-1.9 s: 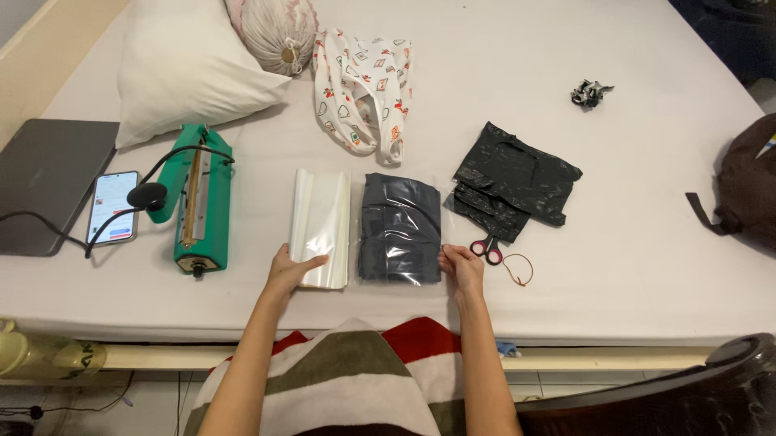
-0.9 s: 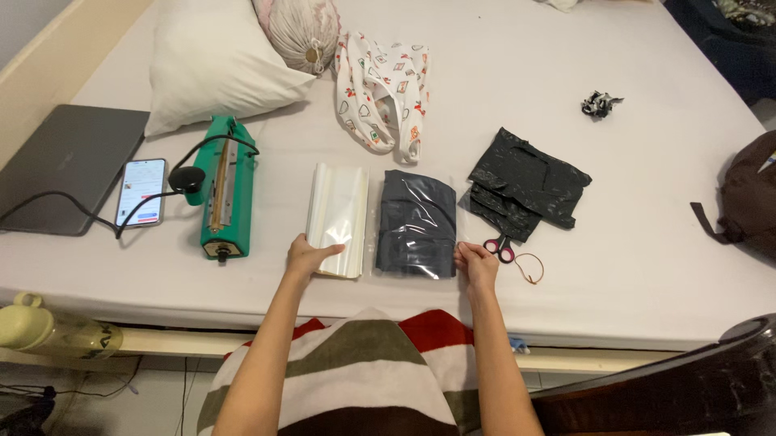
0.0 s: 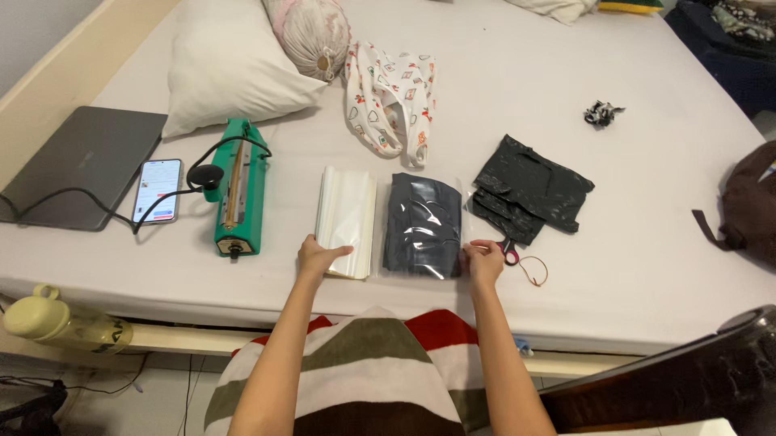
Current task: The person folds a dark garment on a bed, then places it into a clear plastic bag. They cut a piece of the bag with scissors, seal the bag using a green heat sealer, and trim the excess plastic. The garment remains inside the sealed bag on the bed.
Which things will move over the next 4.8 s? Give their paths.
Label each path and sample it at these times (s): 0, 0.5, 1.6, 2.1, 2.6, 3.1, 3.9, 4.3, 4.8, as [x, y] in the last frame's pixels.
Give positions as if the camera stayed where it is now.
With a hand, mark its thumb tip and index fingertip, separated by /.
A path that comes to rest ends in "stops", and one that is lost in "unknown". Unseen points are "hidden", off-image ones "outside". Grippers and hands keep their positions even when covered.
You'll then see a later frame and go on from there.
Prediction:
roll of clear plastic tubing: [347, 223] [315, 226] [312, 240] stops
scissors with red and black handles: [509, 249] [509, 249] [507, 248] [452, 278] [388, 326] [376, 327] [365, 314] stops
left hand: [354, 250]/[320, 240] [330, 251]/[285, 245] [357, 293]/[357, 284] [356, 284]/[357, 283] stops
right hand: [467, 245]/[472, 242] [451, 198]/[453, 198] [496, 253]/[514, 262] [453, 301]/[443, 309] [397, 326]/[411, 352] [380, 324]/[396, 349] [365, 320]/[380, 340] stops

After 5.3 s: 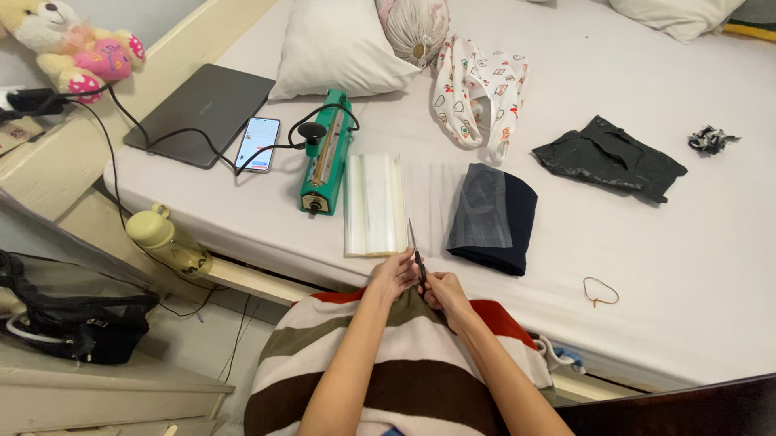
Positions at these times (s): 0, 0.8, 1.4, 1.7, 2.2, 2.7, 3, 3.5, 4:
scissors with red and black handles: [418, 259] [417, 247] [421, 246] [420, 243] [423, 241] [463, 274] [438, 254] [436, 255] [428, 256]
left hand: [410, 250]/[413, 256] [409, 251]/[414, 254] [417, 248]/[429, 245] stops
right hand: [419, 265]/[426, 287] [419, 250]/[423, 272] [426, 247]/[424, 267] [426, 242]/[423, 260] [424, 237]/[432, 258] [475, 279]/[480, 309] [445, 252]/[446, 280] [438, 253]/[449, 281] [435, 252]/[440, 280]

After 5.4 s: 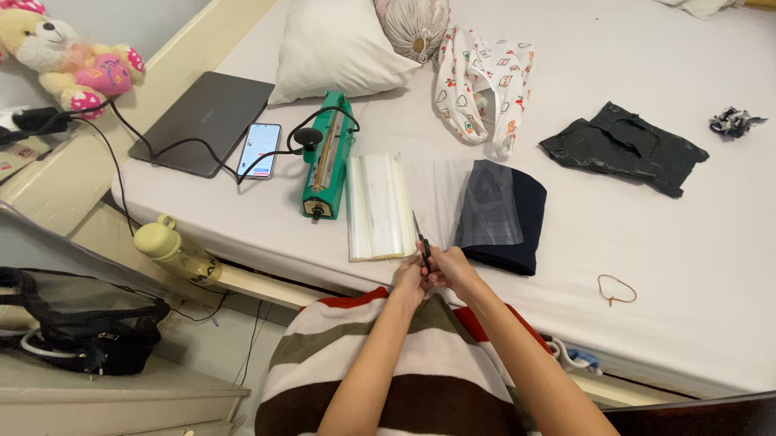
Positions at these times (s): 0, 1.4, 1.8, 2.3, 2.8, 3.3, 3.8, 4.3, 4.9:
clear plastic bag piece: hidden hidden [468, 205] [469, 201] [471, 195] [466, 205] [466, 205] [414, 199] [412, 161]
scissors with red and black handles: [423, 243] [425, 232] [421, 217] [415, 197] [407, 176] [434, 137] [572, 215] [555, 215] [555, 215]
rubber band: [616, 289] [616, 289] [616, 289] [616, 289] [616, 289] [616, 289] [616, 289] [616, 289] [565, 256]
left hand: [422, 256]/[428, 254] [423, 256]/[432, 257] [432, 254]/[438, 253] [431, 248]/[438, 249] [429, 245]/[437, 247] [429, 247]/[438, 250] [399, 228]/[405, 241] [317, 243]/[324, 254] [438, 170]/[444, 169]
right hand: [421, 242]/[430, 263] [419, 231]/[428, 254] [415, 218]/[426, 240] [410, 199]/[421, 219] [403, 179]/[415, 194] [436, 139]/[431, 144] [562, 222]/[560, 232] [458, 214]/[461, 203] [565, 274]/[576, 272]

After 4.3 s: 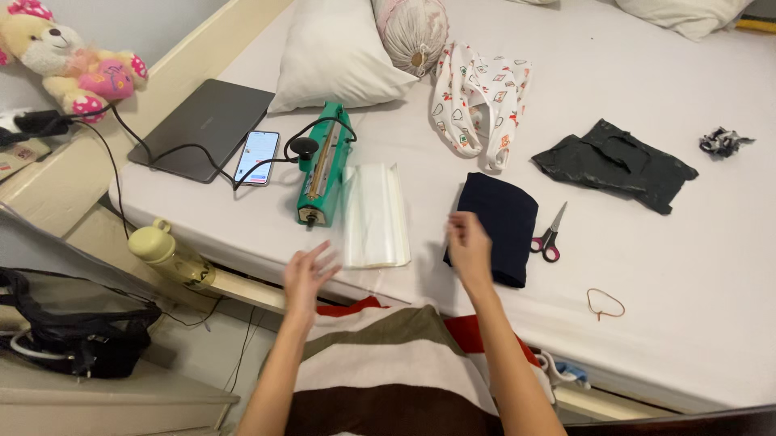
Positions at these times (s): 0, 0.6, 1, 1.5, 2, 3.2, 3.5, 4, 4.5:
roll of clear plastic tubing: [375, 217] [375, 217] [378, 214] [377, 215] [385, 206] [363, 226] [375, 252] [397, 297] [385, 232]
clear plastic bag piece: [406, 212] [402, 177] stops
rubber band: [605, 303] [554, 270] [518, 247] hidden hidden hidden hidden [436, 269] hidden
left hand: [309, 253]/[316, 263] [431, 183]/[438, 182] [361, 232]/[339, 223] [362, 239]/[347, 236] [375, 214]/[364, 215] [362, 238]/[367, 237] [365, 272]/[365, 243] [364, 320]/[391, 284] [386, 251]/[380, 228]
right hand: [449, 228]/[453, 217] [555, 288]/[566, 287] [540, 231]/[530, 239] [422, 226]/[421, 224] [402, 232]/[409, 229] [413, 220]/[423, 212] [413, 205]/[423, 183] [439, 221]/[409, 215] [390, 240]/[378, 236]

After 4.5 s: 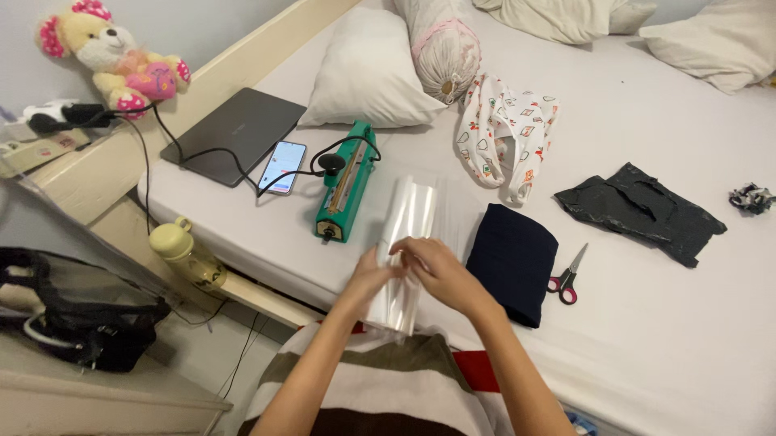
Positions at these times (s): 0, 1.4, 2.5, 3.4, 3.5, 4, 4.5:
roll of clear plastic tubing: [404, 252] [479, 110] stops
clear plastic bag piece: [444, 216] [448, 201] [377, 220] [363, 216] [365, 212] [368, 195] [382, 206]
left hand: [405, 271]/[400, 247] [428, 237]/[425, 235] [384, 234]/[376, 204] [325, 185]/[326, 188] [330, 183]/[330, 183] [332, 180]/[336, 160] [357, 230]/[351, 215]
right hand: [411, 262]/[400, 257] [460, 197]/[478, 171] [403, 195]/[418, 161] [408, 212]/[426, 182] [410, 206]/[431, 177] [412, 205]/[419, 185] [429, 214]/[420, 197]

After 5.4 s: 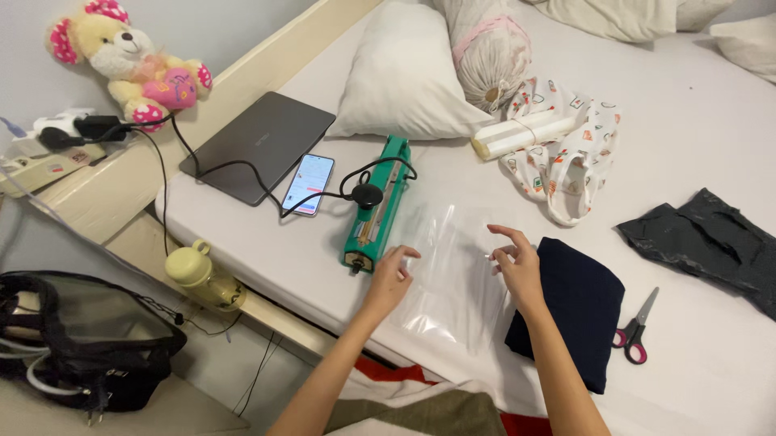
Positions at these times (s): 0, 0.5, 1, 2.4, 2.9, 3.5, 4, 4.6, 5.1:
clear plastic bag piece: [452, 274] [413, 263] [401, 246] [398, 246] [403, 244] [392, 239] [414, 254] [447, 255] [441, 261]
green heat sealer: [377, 205] [377, 205] [377, 205] [375, 202] [373, 203] [377, 204] [383, 215] [404, 238] [401, 234]
left hand: [410, 279]/[417, 253] [368, 237]/[365, 212] [358, 224]/[364, 210] [359, 218]/[373, 196] [354, 221]/[366, 196] [367, 219]/[374, 185] [386, 236]/[382, 197] [407, 254]/[392, 216] [404, 254]/[391, 217]
right hand: [495, 253]/[490, 229] [450, 239]/[448, 216] [449, 221]/[460, 199] [409, 198]/[411, 176] [383, 211]/[377, 192] [404, 182]/[402, 172] [382, 221]/[394, 200] [360, 202]/[349, 165] [407, 77]/[397, 76]

